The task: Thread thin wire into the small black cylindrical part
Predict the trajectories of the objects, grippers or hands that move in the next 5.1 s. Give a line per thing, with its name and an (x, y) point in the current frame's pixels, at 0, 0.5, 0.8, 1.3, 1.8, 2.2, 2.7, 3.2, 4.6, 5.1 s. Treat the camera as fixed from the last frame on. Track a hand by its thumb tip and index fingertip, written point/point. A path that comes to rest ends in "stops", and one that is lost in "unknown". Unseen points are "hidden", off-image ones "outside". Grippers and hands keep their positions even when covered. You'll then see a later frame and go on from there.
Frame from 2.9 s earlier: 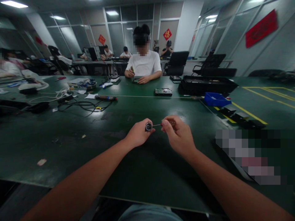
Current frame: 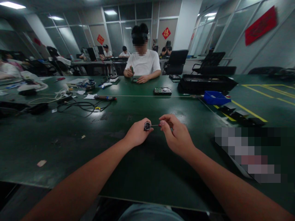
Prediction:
small red-handled screwdriver: (161, 125) (161, 122) (165, 120) (164, 121) (162, 123) (161, 124) (166, 120) (162, 122) (164, 120) (161, 123)
right hand: (162, 121)/(159, 120) (165, 118)/(162, 119) (172, 113)/(167, 117) (169, 116)/(165, 117) (161, 120)/(162, 121) (162, 121)/(159, 123) (172, 112)/(169, 116) (164, 118)/(164, 119) (169, 114)/(165, 117) (160, 120)/(163, 123)

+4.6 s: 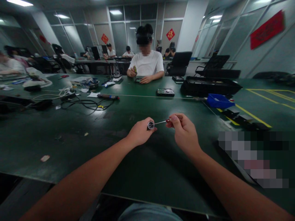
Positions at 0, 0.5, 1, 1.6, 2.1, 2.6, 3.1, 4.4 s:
small red-handled screwdriver: (167, 121) (164, 124) (165, 124) (171, 121) (166, 122) (166, 123) (171, 120) (176, 121)
right hand: (173, 115)/(169, 118) (164, 121)/(166, 124) (167, 121)/(165, 122) (177, 113)/(173, 116) (168, 119)/(166, 121) (168, 120)/(165, 121) (177, 113)/(172, 117) (170, 118)/(170, 122)

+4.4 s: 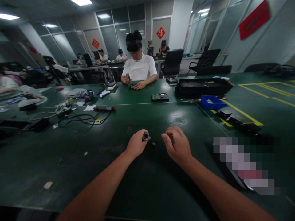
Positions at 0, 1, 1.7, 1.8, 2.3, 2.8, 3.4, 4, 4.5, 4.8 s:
small red-handled screwdriver: (170, 135) (155, 144) (158, 139) (159, 140) (157, 141) (158, 139) (159, 138) (160, 140) (159, 136) (159, 136)
small black connector insert: (154, 145) (150, 145) (151, 139) (151, 139) hidden hidden hidden hidden hidden hidden
left hand: (149, 137)/(149, 136) (149, 137)/(148, 135) (150, 140)/(151, 136) (151, 140)/(152, 137) (151, 142)/(154, 138) (151, 142)/(155, 139) (152, 141)/(152, 138) (151, 138)/(149, 137) stops
right hand: (163, 133)/(164, 136) (151, 146)/(149, 146) (154, 140)/(151, 137) (153, 140)/(150, 138) (152, 141)/(148, 139) (152, 139)/(151, 136) (156, 139)/(154, 137) (165, 137)/(161, 132) (160, 136)/(158, 133) (161, 135)/(159, 134)

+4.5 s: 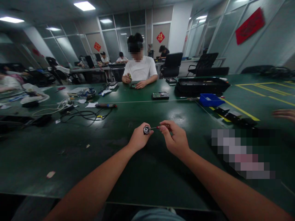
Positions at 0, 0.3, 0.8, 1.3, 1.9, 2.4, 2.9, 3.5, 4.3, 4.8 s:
right hand: (162, 127)/(159, 124) (162, 126)/(160, 125) (156, 131)/(160, 132) (159, 130)/(156, 127) (169, 119)/(165, 122) (166, 123)/(163, 124) (156, 130)/(160, 133) (161, 126)/(159, 125) (164, 123)/(162, 123) (156, 130)/(165, 136)

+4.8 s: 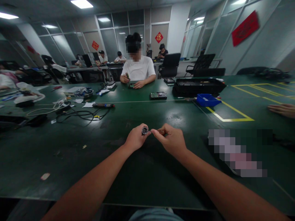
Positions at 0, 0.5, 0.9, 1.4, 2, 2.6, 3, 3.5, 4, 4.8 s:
small red-handled screwdriver: (159, 131) (156, 133) (156, 138) (157, 131) (157, 128) (160, 127) (159, 126) (158, 128) (162, 125) (158, 127)
right hand: (153, 130)/(162, 136) (150, 134)/(153, 135) (148, 137)/(147, 139) (152, 132)/(153, 132) (155, 128)/(156, 126) (164, 119)/(161, 124) (163, 121)/(160, 122) (158, 127)/(157, 128) (166, 118)/(162, 122) (159, 125)/(158, 125)

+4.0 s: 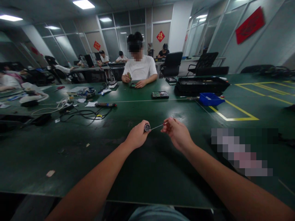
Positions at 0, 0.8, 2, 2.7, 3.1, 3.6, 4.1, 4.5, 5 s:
black cylindrical connector with silver rim: (147, 128) (148, 129) (147, 130) (148, 131) (149, 131) (152, 134) (152, 134) (151, 134) (146, 128)
small red-handled screwdriver: (164, 124) (161, 126) (168, 123) (161, 140) (158, 139) (160, 133) (161, 132) (162, 130) (164, 127)
small black connector insert: hidden hidden (159, 140) (158, 144) (152, 140) hidden hidden hidden hidden
left hand: (150, 131)/(149, 127) (151, 132)/(151, 129) (150, 132)/(150, 130) (151, 134)/(150, 131) (150, 135)/(151, 132) (155, 137)/(158, 134) (155, 138)/(158, 133) (155, 136)/(157, 133) (152, 131)/(150, 128)
right hand: (168, 117)/(165, 121) (162, 124)/(160, 124) (165, 122)/(162, 123) (159, 143)/(158, 144) (154, 141)/(154, 143) (154, 133)/(153, 133) (155, 133)/(155, 131) (158, 132)/(156, 126) (166, 123)/(163, 121)

